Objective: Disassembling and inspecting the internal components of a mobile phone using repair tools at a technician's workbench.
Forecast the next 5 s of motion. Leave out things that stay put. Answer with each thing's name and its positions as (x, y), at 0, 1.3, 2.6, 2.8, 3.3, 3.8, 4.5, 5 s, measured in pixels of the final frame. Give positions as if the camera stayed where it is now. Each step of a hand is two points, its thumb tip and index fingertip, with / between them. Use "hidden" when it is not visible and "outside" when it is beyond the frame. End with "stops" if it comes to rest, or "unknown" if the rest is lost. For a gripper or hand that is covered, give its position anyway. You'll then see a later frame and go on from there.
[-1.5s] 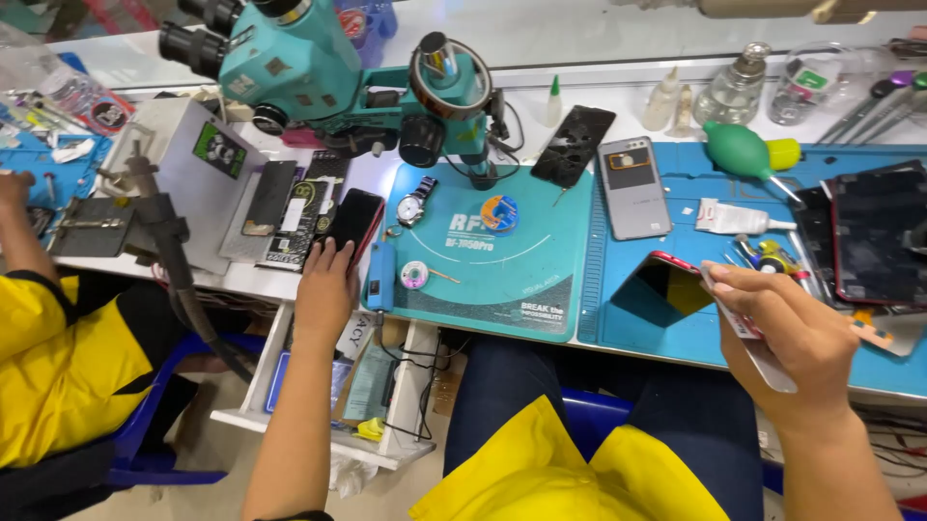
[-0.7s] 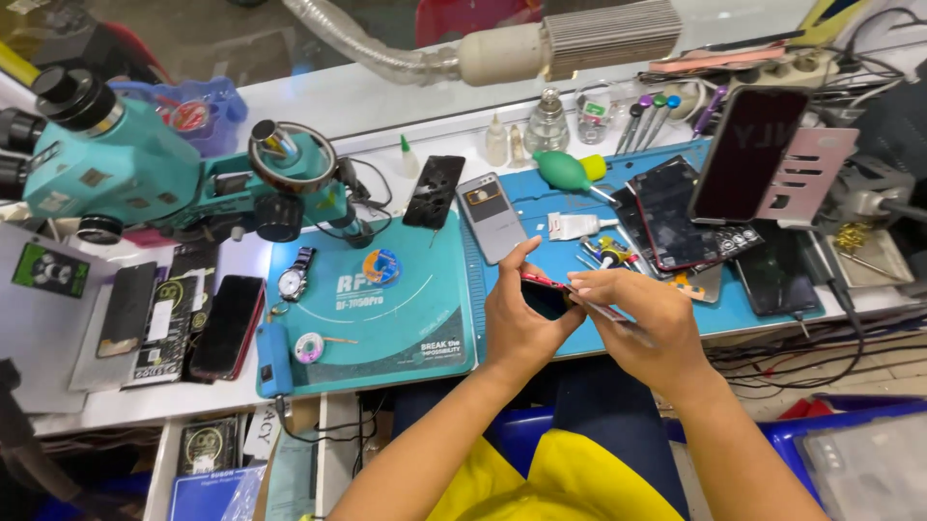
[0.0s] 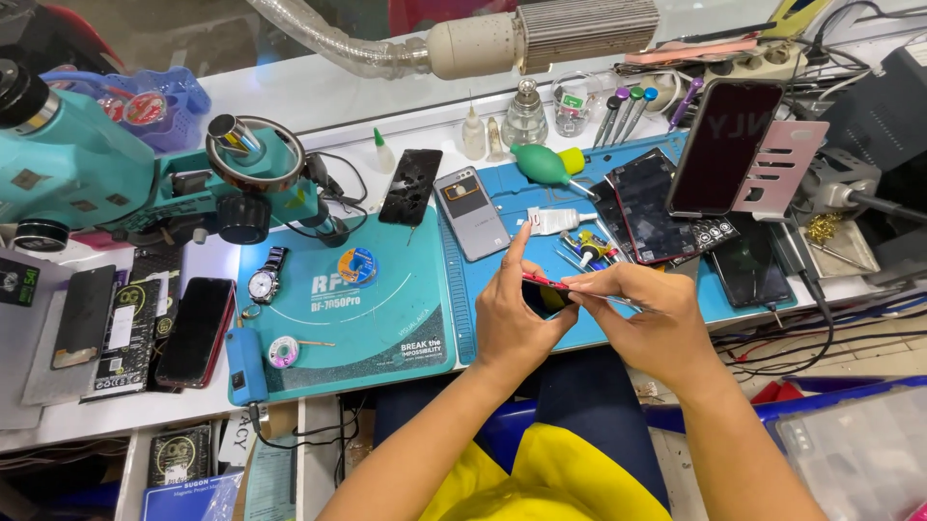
smartphone with black screen: (545, 294) (486, 295) stops
red phone back cover: (543, 281) (483, 278) (488, 284) (486, 279) (492, 286) stops
flat metal pry tool: (611, 300) (579, 303) (523, 340) (550, 329) (604, 307) (597, 313) stops
left hand: (571, 303)/(526, 226) (530, 287)/(469, 241) (523, 284)/(486, 259) (530, 284)/(484, 257) (474, 265)/(433, 241) (478, 267)/(439, 249) (479, 264)/(441, 259) (484, 267)/(443, 266)
right hand: (571, 291)/(582, 298) (513, 287)/(531, 293) (509, 299)/(509, 304) (513, 282)/(523, 290) (550, 298)/(567, 301) (546, 310)/(557, 307) stops

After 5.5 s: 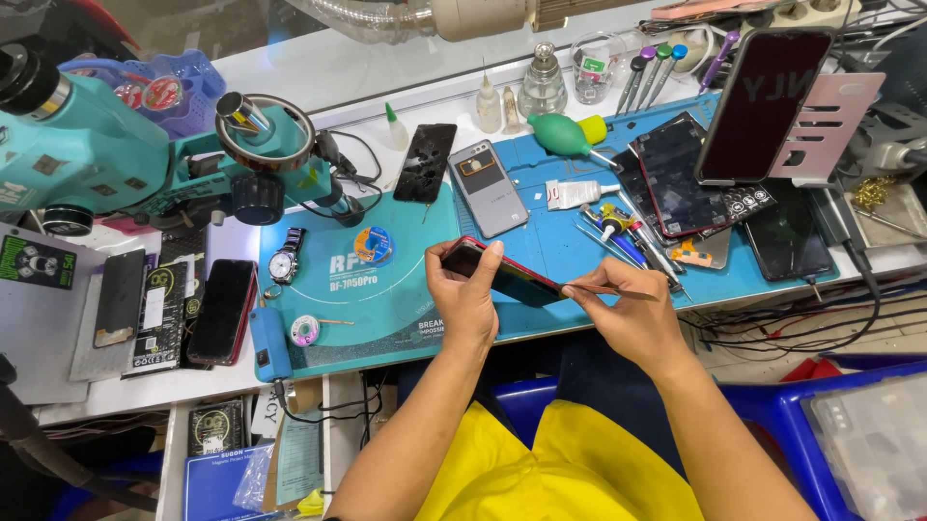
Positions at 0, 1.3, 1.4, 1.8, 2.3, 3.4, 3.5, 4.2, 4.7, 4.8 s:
smartphone with black screen: (505, 274) (491, 276) (490, 275) (493, 282) (486, 284) (458, 268) (459, 268) (449, 259) stops
red phone back cover: (516, 266) (493, 259) (493, 258) (497, 266) (487, 263) (466, 244) (467, 244) (455, 236) stops
flat metal pry tool: (614, 292) (532, 322) (545, 295) (573, 259) hidden (545, 274) stops
SIM card tray: hidden hidden hidden hidden hidden (516, 253) (515, 252) (506, 237) (501, 203) (499, 204)
left hand: (503, 247)/(460, 248) (483, 244)/(448, 262) (480, 243)/(445, 263) (477, 253)/(445, 269) (508, 290)/(455, 238) (433, 235)/(435, 239) (431, 234)/(434, 238) (426, 227)/(431, 235) stops
right hand: (565, 288)/(579, 293) (539, 281)/(540, 286) (539, 269)/(543, 280) (595, 269)/(608, 244) (524, 280)/(518, 279) (523, 248)/(520, 255) (524, 245)/(520, 254) (515, 228)/(515, 238) (516, 193)/(520, 200) (516, 188)/(518, 191)

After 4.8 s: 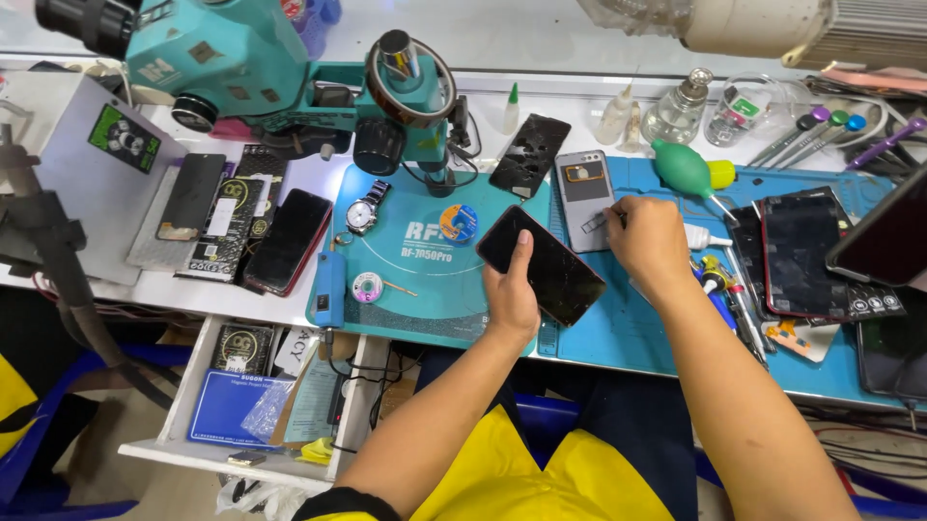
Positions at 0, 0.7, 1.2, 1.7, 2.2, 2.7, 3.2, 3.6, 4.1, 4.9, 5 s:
smartphone with black screen: (542, 266) (632, 298) (569, 273) (577, 265) (568, 263) (575, 265) (571, 257) (567, 255) (551, 238) (565, 259) (565, 261)
red phone back cover: (555, 243) (632, 293) (573, 272) (578, 264) (572, 263) (589, 266) (591, 253) (591, 246) (572, 218) (568, 259) (569, 260)
flat metal pry tool: (787, 357) (787, 357) (787, 357) (787, 357) (687, 317) (767, 307) (730, 314) (708, 307) (664, 284) (682, 360) (687, 362)
left hand: (532, 232)/(532, 239) (637, 353)/(561, 243) (579, 281)/(554, 225) (594, 302)/(552, 213) (598, 301)/(556, 227) (613, 302)/(549, 227) (621, 302)/(543, 224) (623, 302)/(550, 223) (583, 272)/(536, 222) (593, 302)/(555, 227) (592, 303)/(557, 226)
right hand: (617, 210)/(617, 214) (658, 302)/(657, 298) (589, 346)/(594, 330) (600, 329)/(596, 318) (684, 329)/(688, 318) (681, 297)/(682, 295) (616, 268)/(628, 284) (611, 260)/(616, 286) (591, 235)/(586, 253) (596, 328)/(593, 306) (594, 327)/(591, 307)

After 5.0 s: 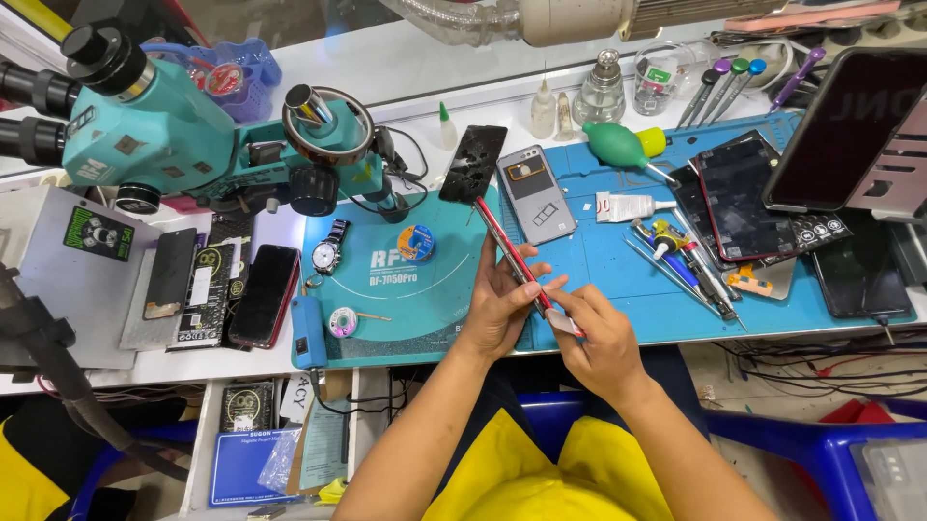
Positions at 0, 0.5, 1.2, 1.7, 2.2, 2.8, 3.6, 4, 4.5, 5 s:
smartphone with black screen: (511, 255) (507, 260) (492, 273) (493, 272) (499, 280) (539, 286) (581, 290) (575, 272) (545, 263) (548, 263)
red phone back cover: (514, 253) (514, 257) (495, 268) (496, 269) (502, 276) (542, 282) (585, 259) (586, 256) (554, 255) (559, 256)
flat metal pry tool: (563, 323) (564, 320) (548, 328) (553, 305) (525, 336) (552, 348) (620, 266) (639, 234) (681, 291) (661, 305)
left hand: (540, 289)/(500, 224) (534, 291)/(504, 229) (456, 252)/(500, 216) (440, 266)/(512, 217) (431, 269)/(537, 229) (451, 275)/(577, 258) (603, 304)/(569, 226) (594, 275)/(549, 214) (548, 250)/(490, 217) (557, 252)/(492, 221)
right hand: (549, 311)/(541, 293) (553, 306)/(540, 292) (498, 333)/(531, 285) (506, 334)/(538, 272) (522, 338)/(523, 299) (569, 326)/(557, 302) (598, 267)/(600, 288) (610, 217)/(591, 241) (632, 285)/(640, 268) (614, 291)/(619, 291)

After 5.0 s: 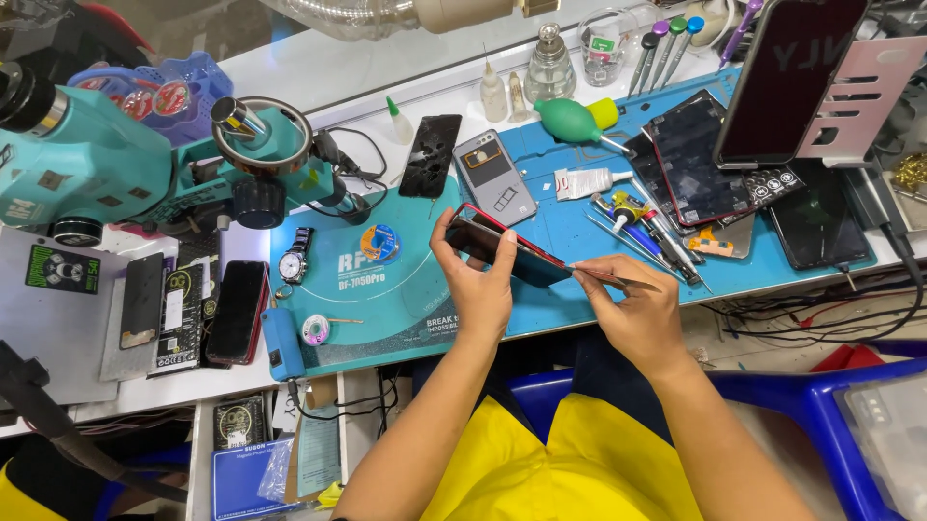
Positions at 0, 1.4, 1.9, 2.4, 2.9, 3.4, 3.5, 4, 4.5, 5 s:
smartphone with black screen: (508, 249) (505, 254) (501, 262) (500, 272) (506, 275) (456, 239) (459, 240) (458, 241) (451, 245) (460, 238)
red phone back cover: (519, 240) (519, 244) (511, 248) (513, 263) (527, 256) (467, 232) (470, 233) (468, 235) (473, 224) (511, 194)
flat metal pry tool: (616, 279) (600, 270) (553, 317) (576, 265) (545, 265) (499, 264) stops
left hand: (515, 237)/(449, 212) (519, 239)/(458, 230) (510, 246)/(449, 244) (501, 265)/(443, 254) (423, 281)/(439, 242) (381, 247)/(445, 200) (389, 246)/(446, 203) stops
right hand: (575, 270)/(579, 269) (571, 260)/(586, 269) (555, 272)/(555, 274) (598, 294)/(616, 258) (533, 266)/(518, 278) (497, 292)/(505, 252) (481, 301)/(501, 252) (482, 296)/(497, 256) (499, 280)/(508, 253) (565, 239)/(557, 233)

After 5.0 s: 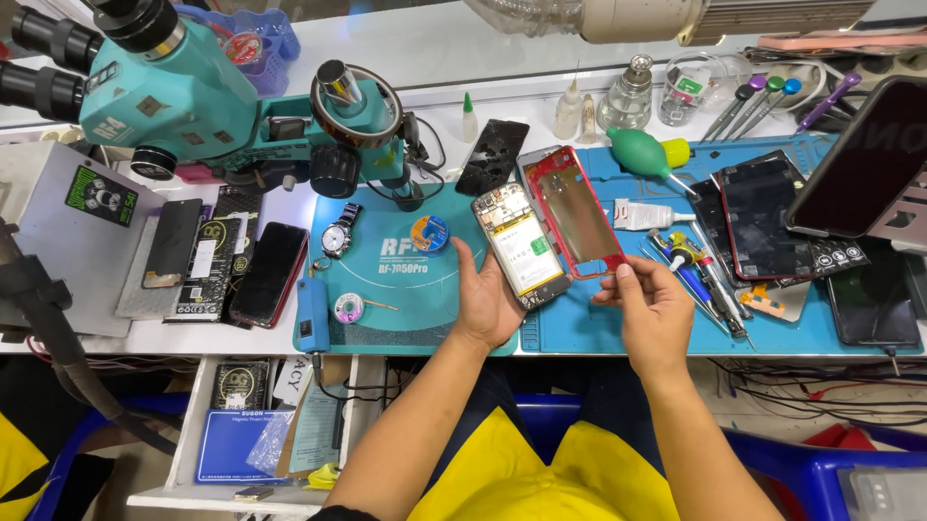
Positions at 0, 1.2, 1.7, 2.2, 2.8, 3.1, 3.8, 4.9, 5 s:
smartphone with black screen: (519, 246) (533, 257) (554, 274) stops
red phone back cover: (574, 213) (566, 194) (563, 187) stops
left hand: (446, 245)/(510, 213) (474, 239)/(545, 224) (514, 258)/(571, 252) (527, 261)/(583, 266) (517, 252)/(581, 265) (518, 248)/(584, 263) (533, 270)/(578, 266) (536, 269)/(570, 255) (542, 265)/(568, 254)
right hand: (626, 268)/(617, 261) (601, 236)/(606, 213) (581, 242)/(571, 238) (591, 247)/(570, 241) (589, 254)/(589, 253) (605, 240)/(602, 226) (601, 250)/(586, 251) (605, 252)/(586, 244) (603, 251)/(594, 246)

